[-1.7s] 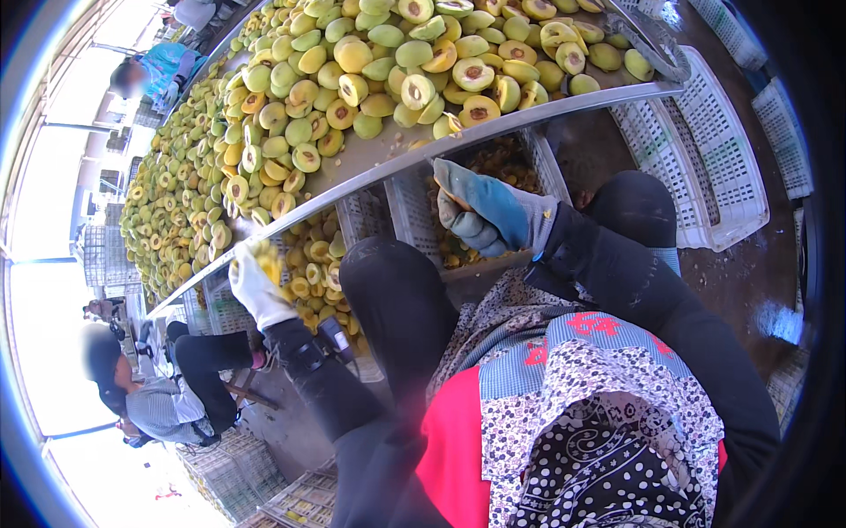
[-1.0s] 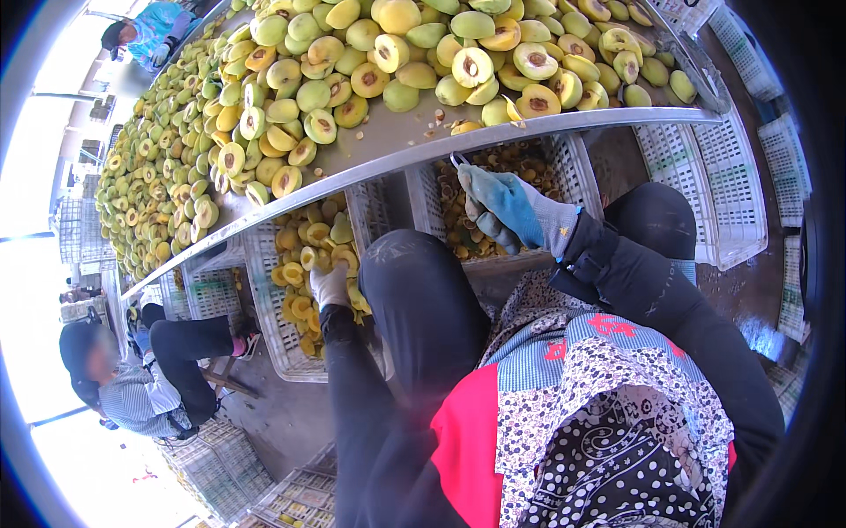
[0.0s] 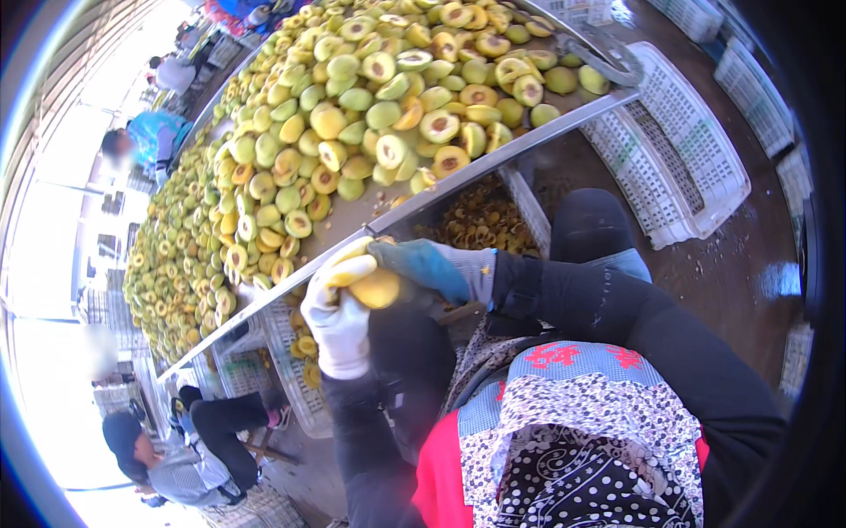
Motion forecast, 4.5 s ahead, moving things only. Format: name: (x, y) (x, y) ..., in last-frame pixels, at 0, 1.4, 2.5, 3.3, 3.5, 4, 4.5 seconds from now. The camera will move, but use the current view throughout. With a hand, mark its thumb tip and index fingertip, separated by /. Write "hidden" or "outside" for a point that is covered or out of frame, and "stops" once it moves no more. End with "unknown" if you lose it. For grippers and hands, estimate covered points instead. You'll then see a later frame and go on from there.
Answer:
small metal pitting knife: (370, 242) (395, 221) (414, 227) (418, 185) (412, 177) (400, 180) (396, 201)
handful of yellow peach halves: (365, 277) (398, 205) (278, 320) hidden hidden hidden hidden
handful of yellow-green peach halves: hidden hidden hidden (391, 149) (390, 148) (389, 180) (389, 196)
left hand: (351, 277)/(356, 260) (366, 187)/(395, 179) (240, 285)/(233, 281) (405, 149)/(371, 140) (401, 149)/(373, 136) (377, 176)/(386, 162) (362, 177)/(386, 163)
right hand: (375, 245)/(396, 284) (395, 234)/(397, 245) (414, 226)/(441, 270) (418, 201)/(419, 234) (416, 201)/(413, 217) (410, 187)/(414, 203) (405, 208)/(411, 222)

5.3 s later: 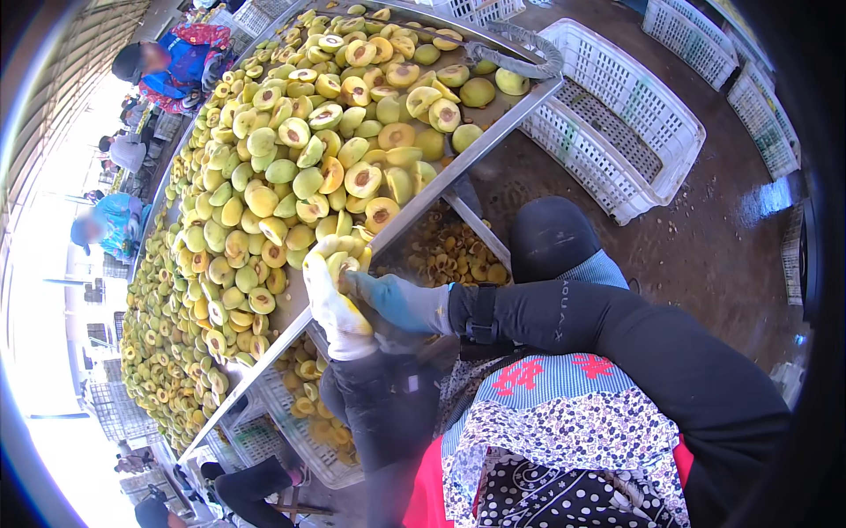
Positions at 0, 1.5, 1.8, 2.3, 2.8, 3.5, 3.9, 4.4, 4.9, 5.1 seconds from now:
small metal pitting knife: (346, 273) (341, 270) (332, 262) (332, 265) (338, 276) (346, 284) (351, 278) (341, 257) (343, 279) (346, 278)
handful of yellow-green peach halves: hidden (288, 249) (288, 264) (323, 258) (330, 269) (339, 273) (345, 267) (332, 258) (336, 266) (339, 265)
left hand: (315, 260)/(332, 244) (315, 249)/(281, 248) (289, 255)/(285, 245) (314, 263)/(304, 237) (302, 258)/(321, 245) (335, 263)/(332, 251) (324, 258)/(336, 247) (297, 260)/(316, 233) (278, 268)/(330, 237) (281, 267)/(333, 238)
right hand: (350, 301)/(340, 297) (349, 275)/(354, 311) (342, 273)/(353, 296) (338, 272)/(349, 285) (342, 282)/(360, 292) (351, 288)/(360, 288) (350, 291)/(353, 301) (346, 269)/(347, 292) (347, 286)/(353, 289) (350, 287)/(356, 290)

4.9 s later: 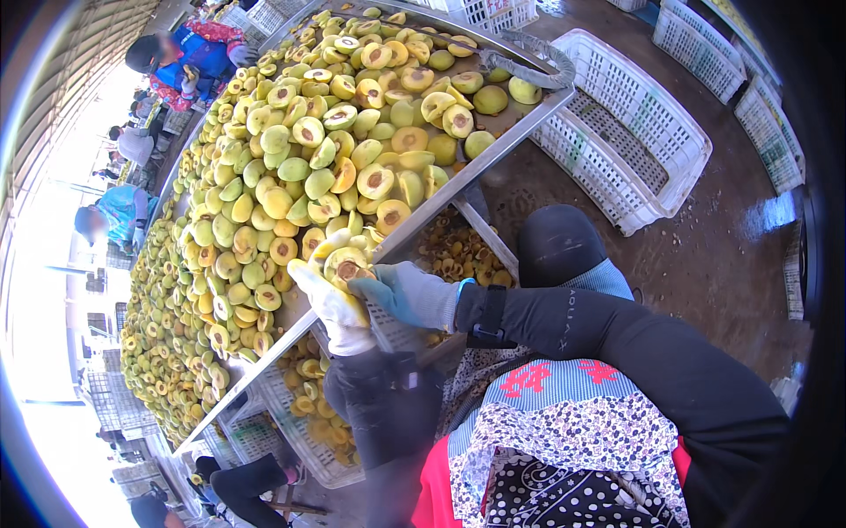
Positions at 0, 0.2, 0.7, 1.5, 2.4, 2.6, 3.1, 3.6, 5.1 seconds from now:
small metal pitting knife: (352, 279) (354, 278) hidden hidden (370, 290) (357, 285) (348, 269) (344, 278) (356, 288)
handful of yellow-green peach halves: (345, 265) (348, 265) (358, 252) hidden hidden hidden hidden hidden hidden
handful of yellow-green peach halves: hidden hidden hidden hidden hidden (226, 334) (301, 266) (331, 272) (338, 268)
left hand: (287, 265)/(340, 237) (290, 264)/(343, 238) (330, 246)/(371, 244) (318, 246)/(341, 231) (240, 318)/(236, 312) (244, 314)/(229, 321) (293, 249)/(303, 245) (290, 271)/(319, 245) (322, 262)/(339, 253)
right hand: (356, 286)/(361, 289) (358, 286)/(363, 291) (368, 284)/(367, 295) (377, 241)/(379, 270) (373, 291)/(390, 329) (362, 286)/(382, 326) (351, 283)/(355, 303) (352, 285)/(364, 289) (356, 280)/(371, 327)

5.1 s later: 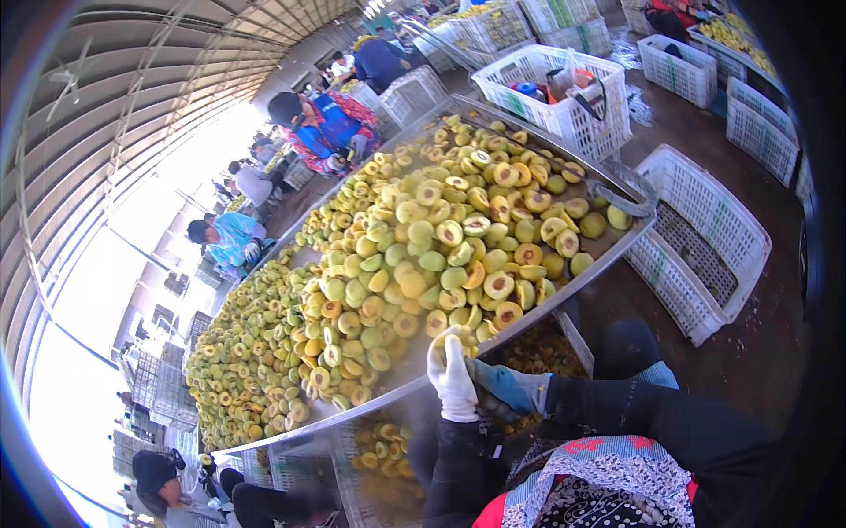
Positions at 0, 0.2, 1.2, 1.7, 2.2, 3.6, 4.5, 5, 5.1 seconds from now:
small metal pitting knife: (468, 360) (463, 363) (474, 356) (472, 357) (471, 350) (465, 363) (468, 380) (461, 368) (464, 375)
handful of yellow peach halves: hidden hidden hidden (425, 310) (431, 331) (463, 350) (434, 363) hidden hidden
left hand: (445, 336)/(458, 332) (440, 335)/(462, 338) (351, 359)/(344, 353) (445, 317)/(435, 312) (437, 326)/(430, 317) (447, 330)/(466, 330) (391, 347)/(415, 341) (380, 358)/(363, 356) (396, 359)/(368, 353)
right hand: (471, 353)/(470, 394) (464, 363)/(479, 400) (479, 352)/(486, 385) (472, 365)/(469, 382) (468, 360)/(464, 366) (464, 368)/(462, 385) (470, 385)/(475, 413) (468, 368)/(472, 394) (470, 380)/(466, 392)

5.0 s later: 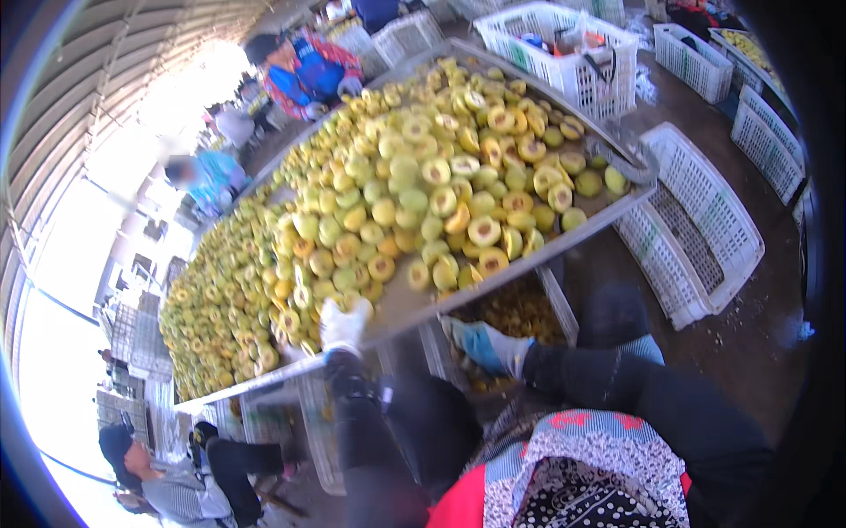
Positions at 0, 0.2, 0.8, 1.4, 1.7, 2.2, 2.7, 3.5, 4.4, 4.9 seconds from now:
small metal pitting knife: (444, 319) (446, 327) (440, 295) (441, 304) (445, 309) (443, 311) (443, 316) (452, 323) (453, 323) (453, 303)
handful of yellow-green peach halves: hidden (354, 299) (443, 279) (439, 290) (446, 295) (445, 299) (445, 302) (446, 303) hidden hidden
left hand: (358, 302)/(340, 299) (375, 304)/(346, 295) (440, 275)/(444, 262) (415, 276)/(437, 270) (422, 277)/(444, 275) (420, 279)/(442, 277) (424, 282)/(444, 281) (420, 274)/(444, 281) (382, 304)/(366, 299) (389, 257)/(397, 264)
right hand: (451, 320)/(453, 349) (452, 333)/(447, 346) (446, 299)/(445, 307) (442, 311)/(438, 327) (443, 313)/(437, 331) (443, 315)/(437, 334) (443, 320)/(439, 337) (454, 316)/(473, 355) (453, 329)/(458, 361) (457, 318)/(451, 332)

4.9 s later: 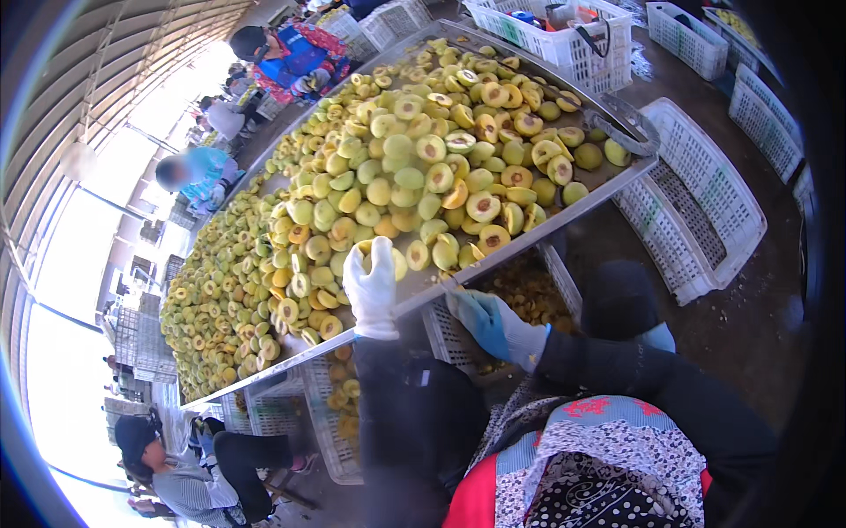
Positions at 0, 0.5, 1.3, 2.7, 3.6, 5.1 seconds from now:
small metal pitting knife: (447, 282) (421, 278) (422, 296) (428, 290) (445, 301) (438, 311)
handful of yellow-green peach halves: (381, 260) (407, 269) (415, 280) (426, 268) (449, 281) hidden
left hand: (376, 240)/(385, 246) (386, 258)/(396, 239) (403, 261)/(407, 252) (407, 256)/(427, 257) (413, 257)/(450, 266) (360, 270)/(341, 266)
right hand: (452, 298)/(446, 314) (429, 278)/(433, 286) (426, 301)/(439, 297) (427, 296)/(427, 311) (445, 299)/(463, 339) (440, 314)/(447, 310)

